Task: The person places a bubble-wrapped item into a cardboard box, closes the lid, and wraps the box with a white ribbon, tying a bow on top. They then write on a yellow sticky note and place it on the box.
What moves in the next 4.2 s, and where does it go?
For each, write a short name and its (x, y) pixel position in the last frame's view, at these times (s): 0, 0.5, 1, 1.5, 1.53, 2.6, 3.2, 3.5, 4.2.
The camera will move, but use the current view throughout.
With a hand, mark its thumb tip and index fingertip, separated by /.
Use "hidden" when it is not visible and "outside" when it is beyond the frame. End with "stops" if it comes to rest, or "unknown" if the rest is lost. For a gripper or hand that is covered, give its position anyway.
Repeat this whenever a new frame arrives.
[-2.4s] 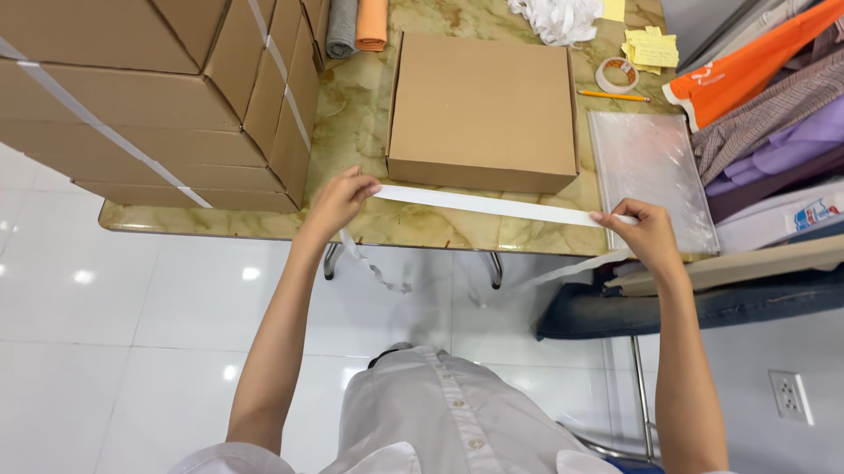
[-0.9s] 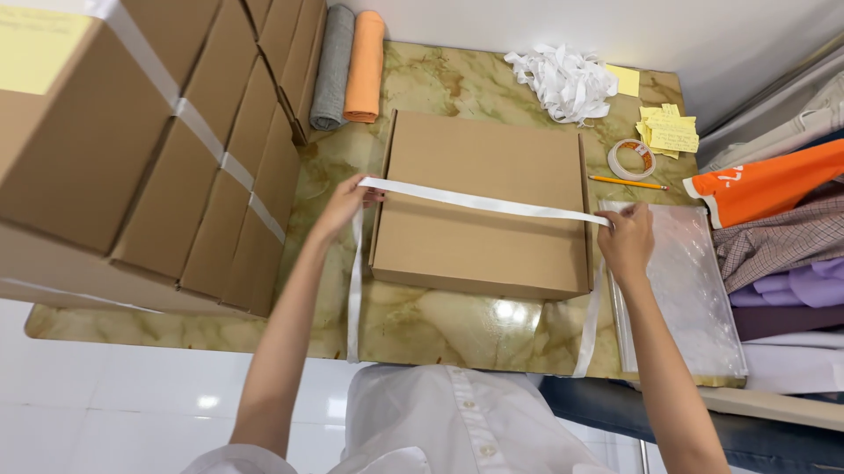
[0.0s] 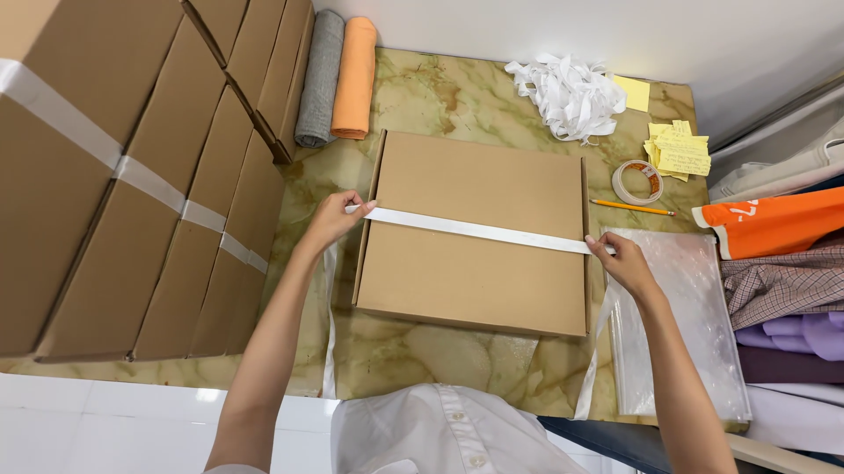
brown cardboard box: (475, 233) (475, 233) (475, 233) (476, 241) (475, 242) (469, 237) (478, 217) (483, 176) (475, 149)
long white ribbon: (477, 230) (478, 228) (478, 228) (477, 236) (476, 235) (471, 208) (469, 170) (323, 253) (337, 248)
left hand: (372, 206)/(363, 213) (371, 202)/(364, 215) (371, 203)/(365, 213) (366, 213)/(365, 222) (365, 213)/(364, 221) (350, 216)/(359, 219) (327, 209)/(340, 209) (335, 199)/(337, 201) (329, 177)/(336, 186)
right hand: (588, 240)/(596, 253) (590, 232)/(590, 248) (588, 230)/(587, 246) (573, 256)/(575, 262) (572, 257)/(574, 262) (561, 238)/(551, 236) (574, 222)/(567, 215) (587, 217)/(581, 207) (590, 203)/(585, 210)

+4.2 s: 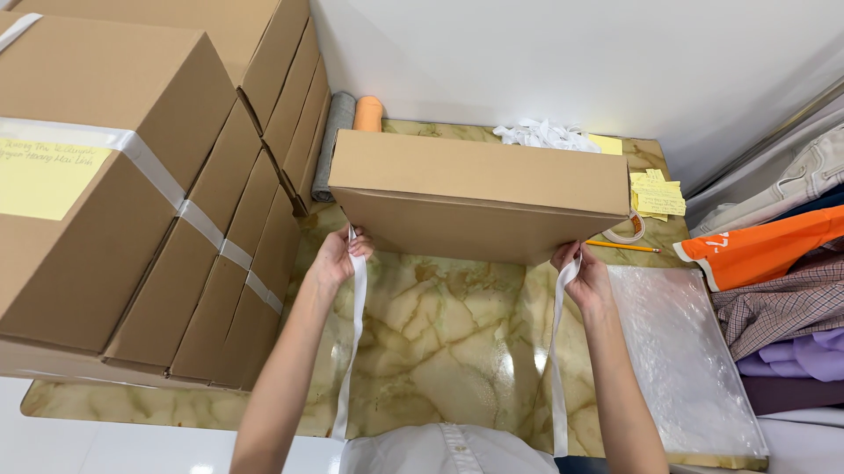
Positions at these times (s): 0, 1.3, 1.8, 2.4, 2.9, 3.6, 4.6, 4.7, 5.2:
brown cardboard box: (477, 198) (486, 176) stops
long white ribbon: (359, 283) (369, 292) (396, 270) (475, 234) (477, 231) (477, 234) (482, 227) (482, 229) (490, 218)
left hand: (351, 223)/(358, 230) (365, 234)/(361, 235) (378, 227)/(380, 223) (459, 221)/(461, 218) (471, 219)/(475, 218) (484, 223)/(491, 226) (482, 217)/(485, 220) (484, 217)/(486, 220) (491, 207)/(486, 215)
right hand: (581, 236)/(578, 241) (590, 233)/(583, 241) (545, 237)/(544, 238) (489, 224)/(489, 224) (490, 215)/(489, 215) (489, 216)/(488, 217) (471, 247)/(478, 239) (472, 246)/(476, 241) (563, 250)/(567, 249)

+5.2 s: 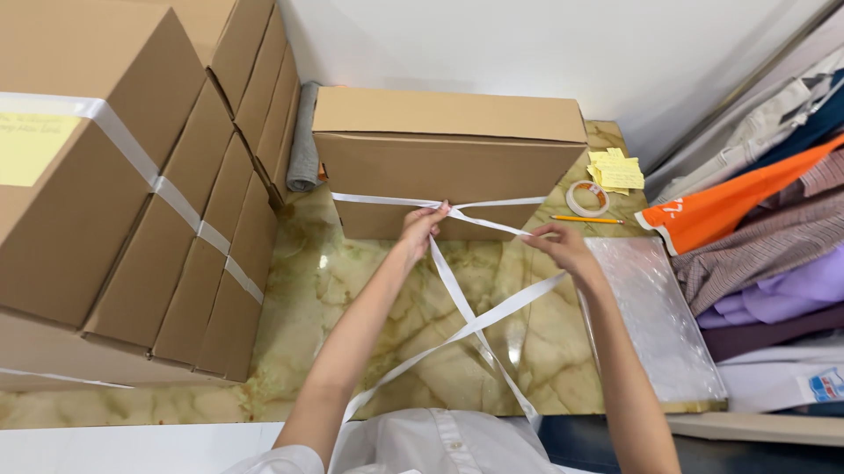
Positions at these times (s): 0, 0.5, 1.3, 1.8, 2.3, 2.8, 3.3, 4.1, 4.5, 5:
right hand: (525, 238)/(529, 236) (619, 252)/(617, 263) (618, 329)/(617, 326) (607, 360)/(607, 352) (631, 428)/(634, 451) (602, 463)/(587, 466) (608, 427)/(598, 407) (597, 304)/(590, 290) (448, 241)/(459, 219) (453, 220)/(451, 221)

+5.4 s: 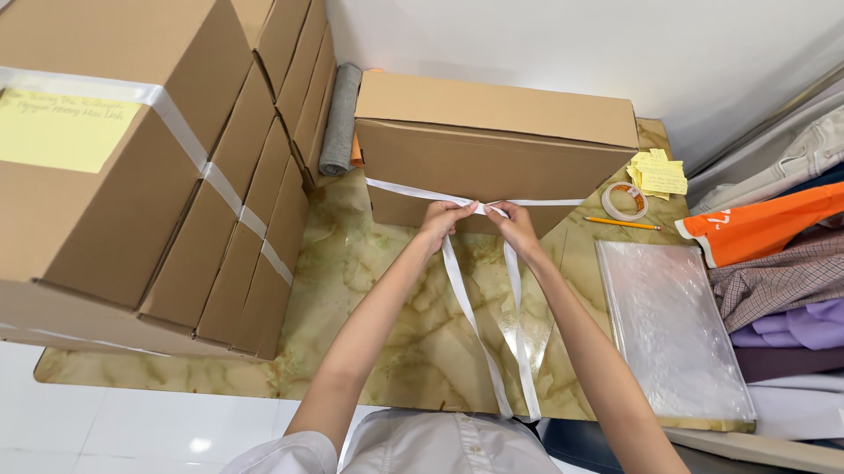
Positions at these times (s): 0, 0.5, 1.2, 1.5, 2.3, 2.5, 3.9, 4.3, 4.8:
long white ribbon: (480, 208) (480, 204) (484, 201) (487, 201) (484, 202) (487, 203) (490, 195) stops
left hand: (480, 203)/(470, 211) (464, 207)/(458, 204) (464, 227)/(467, 232) (472, 200)/(480, 206) (464, 180)/(477, 199) (480, 171)/(487, 197) (521, 106)/(524, 101) (521, 94)/(521, 90) (518, 102)/(523, 102)
right hand: (484, 207)/(483, 208) (488, 201)/(488, 205) (494, 199)/(493, 203) (496, 198)/(493, 202) (497, 201)/(494, 207) (498, 202)/(496, 213) (484, 223)/(483, 220) (474, 234)/(476, 231) (482, 233)/(475, 230)

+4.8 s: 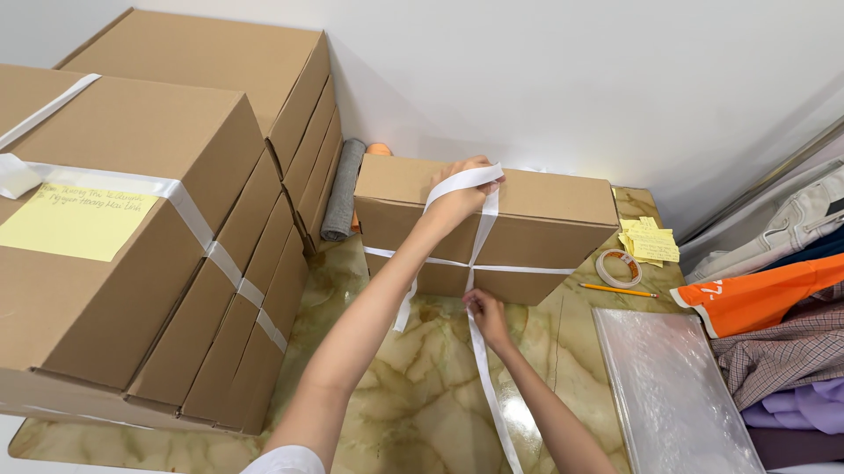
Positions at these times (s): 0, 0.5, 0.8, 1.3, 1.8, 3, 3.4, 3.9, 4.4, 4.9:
brown cardboard box: (480, 230) (480, 230) (480, 230) (480, 230) (480, 230) (502, 209) (503, 224) (508, 260) (480, 288) (484, 307)
long white ribbon: (472, 266) (475, 264) (474, 265) (474, 265) (476, 263) (484, 256) (465, 277) (440, 303) (449, 262) (487, 278)
left hand: (495, 185)/(500, 185) (498, 187)/(498, 173) (485, 185)/(488, 182) (498, 190)/(506, 171) (499, 190)/(495, 180) (454, 229)/(439, 150) (426, 254)/(414, 181) (388, 293)/(397, 200) (452, 332)/(478, 244) (472, 374)/(504, 342)
right hand: (470, 302)/(464, 299) (465, 299)/(462, 292) (466, 301)/(462, 294) (460, 304)/(457, 293) (463, 302)/(460, 292) (546, 308)/(539, 301) (581, 314)/(565, 310) (576, 247)/(565, 240) (546, 179)/(541, 183) (497, 263)/(503, 264)

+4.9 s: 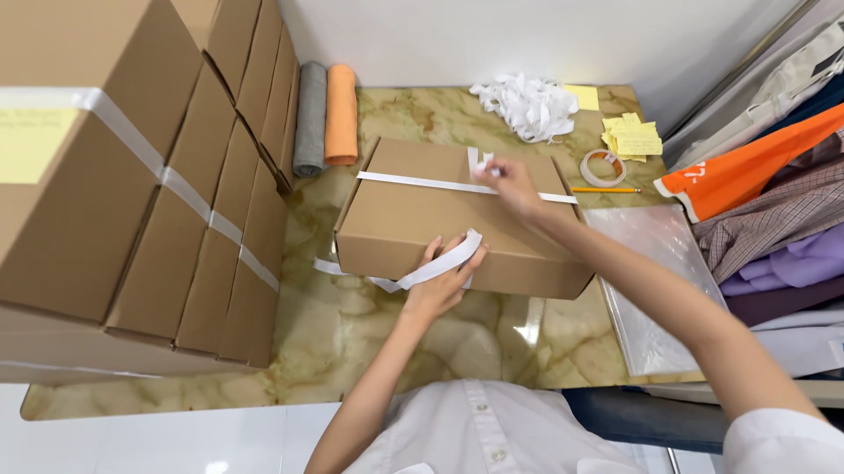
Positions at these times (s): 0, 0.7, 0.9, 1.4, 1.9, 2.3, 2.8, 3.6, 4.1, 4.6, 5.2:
long white ribbon: (464, 188) (471, 224) (473, 224) (469, 225) (465, 224) (467, 224) (469, 222) (458, 218) (463, 215) (458, 222) (451, 220)
left hand: (460, 285)/(487, 247) (466, 261)/(465, 245) (465, 248)/(461, 229) (466, 226)/(463, 194) (440, 160)/(453, 144) (462, 220)/(455, 223) (459, 212)/(452, 203) (467, 200)/(466, 206) (474, 202)/(474, 205) (465, 210)/(466, 211) (460, 202)/(459, 204)
right hand: (473, 172)/(479, 172) (467, 243)/(475, 244) (469, 244)/(478, 244) (469, 248)/(467, 246) (467, 254)/(467, 251) (465, 249)/(468, 249) (467, 239)/(471, 243) (448, 246)/(446, 233) (475, 203)/(452, 224) (476, 204)/(443, 228) (481, 205)/(451, 222)

